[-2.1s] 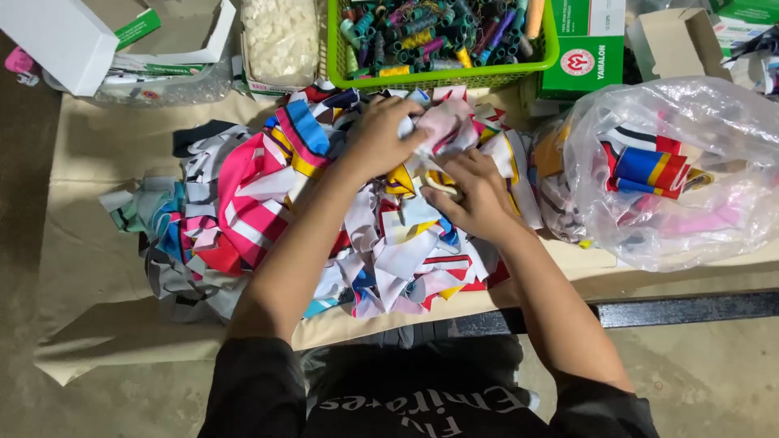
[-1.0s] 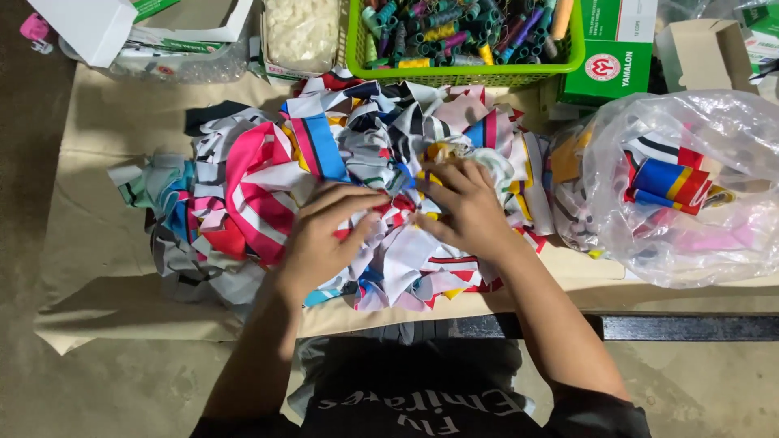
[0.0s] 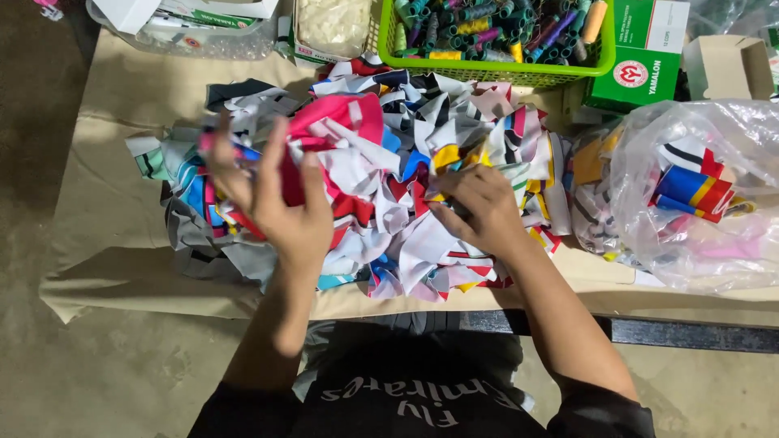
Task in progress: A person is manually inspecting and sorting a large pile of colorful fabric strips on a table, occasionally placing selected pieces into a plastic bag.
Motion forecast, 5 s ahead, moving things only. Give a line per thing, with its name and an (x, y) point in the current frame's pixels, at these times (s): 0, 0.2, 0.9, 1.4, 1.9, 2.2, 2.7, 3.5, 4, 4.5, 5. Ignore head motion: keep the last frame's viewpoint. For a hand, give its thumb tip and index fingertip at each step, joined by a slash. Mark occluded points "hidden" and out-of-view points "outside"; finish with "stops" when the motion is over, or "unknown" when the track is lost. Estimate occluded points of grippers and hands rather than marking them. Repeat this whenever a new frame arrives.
left hand: (303, 146)/(278, 111) (332, 133)/(310, 108) (492, 103)/(502, 87) (486, 136)/(476, 133) (467, 198)/(482, 138) (394, 166)/(401, 140) (431, 168)/(441, 145) (468, 95)/(465, 95) (513, 128)/(512, 119) (502, 133)/(498, 114) (510, 109)/(506, 116)
right hand: (426, 202)/(431, 189) (459, 188)/(465, 174) (466, 196)/(477, 160) (462, 174)/(486, 136) (472, 167)/(482, 161) (494, 157)/(505, 135) (437, 199)/(428, 185) (490, 154)/(492, 151) (539, 136)/(529, 140) (518, 144)/(542, 122) (559, 140)/(558, 129)

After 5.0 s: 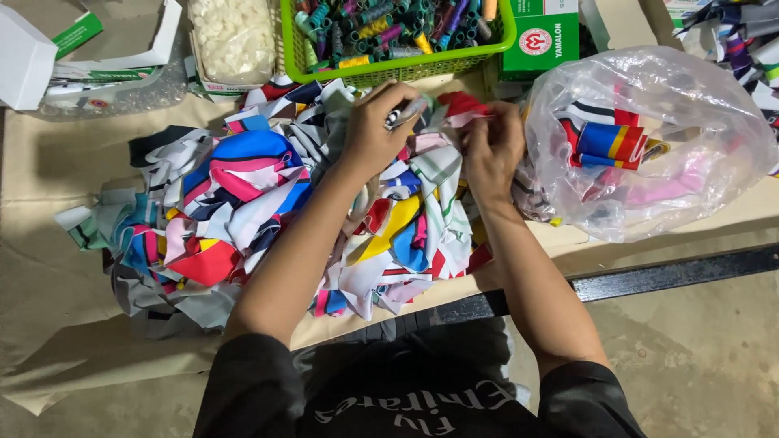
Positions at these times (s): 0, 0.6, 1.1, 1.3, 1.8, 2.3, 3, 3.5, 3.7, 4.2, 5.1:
dark fabric strip with yellow stripe: hidden (326, 178) (330, 160) (353, 194) (359, 202) (353, 200) (359, 187) (369, 191) (361, 194) (347, 120) (362, 148)
left hand: (423, 101)/(420, 108) (311, 145)/(318, 164) (319, 157)/(318, 151) (358, 187)/(362, 183) (350, 182)/(342, 197) (303, 171)/(307, 180) (282, 150)/(269, 130) (293, 173)/(301, 158) (273, 166)/(289, 149) (364, 202)/(347, 162) (351, 188)/(329, 179)
right hand: (483, 120)/(479, 109) (352, 228)/(361, 214) (447, 137)/(464, 111) (360, 204)/(371, 159) (356, 228)/(356, 173) (378, 229)/(384, 222) (415, 169)/(412, 157) (379, 198)/(364, 170) (394, 207)/(384, 200) (349, 139)/(326, 74) (370, 151)/(348, 101)

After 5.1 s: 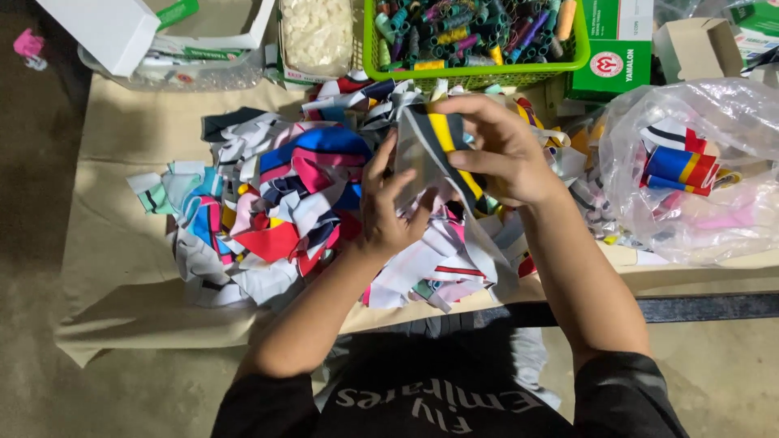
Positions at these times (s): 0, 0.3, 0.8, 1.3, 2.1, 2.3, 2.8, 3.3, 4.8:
dark fabric strip with yellow stripe: (448, 146) (392, 151) (422, 165) (457, 135) (437, 198) (438, 206) (442, 192) (429, 186) (417, 194)
left hand: (430, 184)/(414, 172) (389, 163)/(403, 151) (430, 169)/(426, 187) (444, 119)/(452, 152) (451, 207)/(460, 166) (403, 189)/(409, 182) (427, 189)/(431, 184) (411, 172)/(413, 173) (428, 188)/(421, 190)
right hand: (454, 150)/(442, 100) (394, 157)/(368, 112) (425, 190)/(425, 136) (452, 195)/(447, 178) (441, 201)/(443, 209) (447, 210)/(444, 214) (441, 202)/(434, 198) (444, 197)/(437, 186) (430, 187)/(430, 193)

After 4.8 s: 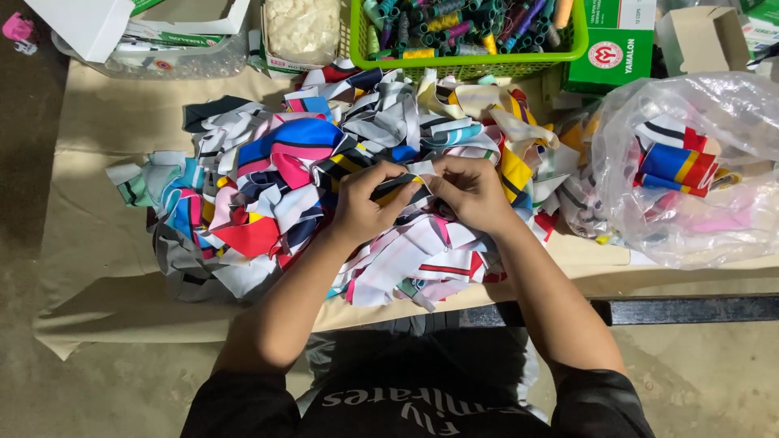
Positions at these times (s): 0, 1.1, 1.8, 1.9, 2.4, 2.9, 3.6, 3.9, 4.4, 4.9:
dark fabric strip with yellow stripe: (404, 186) (420, 176) (444, 163) (442, 178) (448, 215) (477, 193) (407, 196) (402, 189) (389, 195) (385, 197)
left hand: (415, 180)/(408, 182) (413, 181)/(405, 177) (404, 180)/(393, 183) (393, 207)/(383, 204) (389, 256)/(382, 242) (327, 259)/(319, 260) (259, 217)/(242, 228) (255, 203)/(250, 207) (263, 220)/(264, 208) (263, 197)/(264, 191)
right hand: (418, 179)/(417, 185) (446, 156)/(449, 170) (511, 128)/(497, 137) (513, 139)/(496, 151) (522, 175)/(521, 172) (652, 127)/(647, 177) (571, 148)/(556, 159) (563, 156)/(552, 165) (538, 157)/(533, 161) (518, 172)/(516, 164)

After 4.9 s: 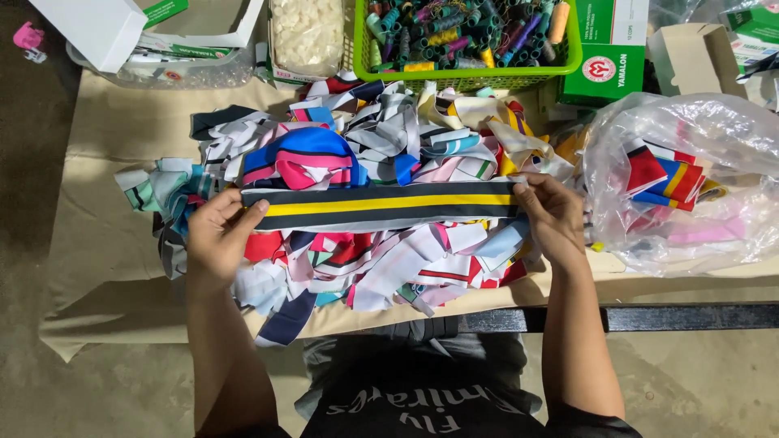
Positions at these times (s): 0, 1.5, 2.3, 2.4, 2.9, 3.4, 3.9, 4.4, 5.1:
dark fabric strip with yellow stripe: (387, 204) (384, 200) (385, 199) (382, 196) (372, 205) (364, 200) (435, 207) (396, 204) (436, 225)
left hand: (270, 203)/(270, 197) (269, 195)/(270, 194) (252, 206)/(252, 198) (245, 201)/(242, 190) (233, 212)/(233, 205) (210, 197)/(205, 193) (436, 201)/(426, 192) (415, 232)/(441, 192) (414, 228)/(420, 226)
right hand: (515, 181)/(513, 174) (513, 194)/(522, 159) (519, 187)/(520, 177) (524, 186)/(526, 174) (520, 191)/(526, 186) (523, 193)/(524, 191) (442, 204)/(445, 197) (434, 216)/(441, 209) (488, 208)/(485, 204)

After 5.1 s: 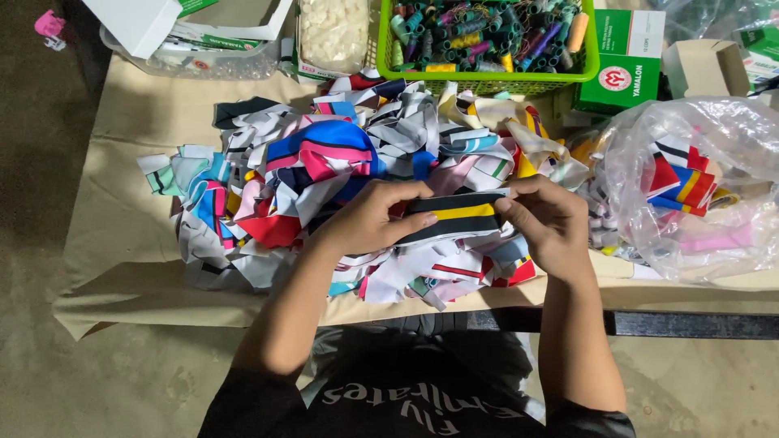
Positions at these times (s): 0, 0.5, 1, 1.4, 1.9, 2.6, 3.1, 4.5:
dark fabric strip with yellow stripe: (453, 215) (456, 218) (433, 176) (428, 173) (437, 169) (462, 179) (452, 189) (437, 190)
left hand: (431, 217)/(438, 216) (457, 220)/(479, 200) (420, 186)/(422, 176) (403, 172)/(410, 160) (402, 164)/(410, 164) (410, 202)/(421, 194) (410, 210)/(423, 207) (416, 189)/(431, 193)
right hand: (504, 201)/(501, 198) (466, 231)/(450, 190) (455, 173)/(457, 180) (468, 181)/(472, 174) (489, 170)/(482, 167) (502, 157)/(500, 158) (503, 161)/(504, 159) (451, 200)/(443, 180)

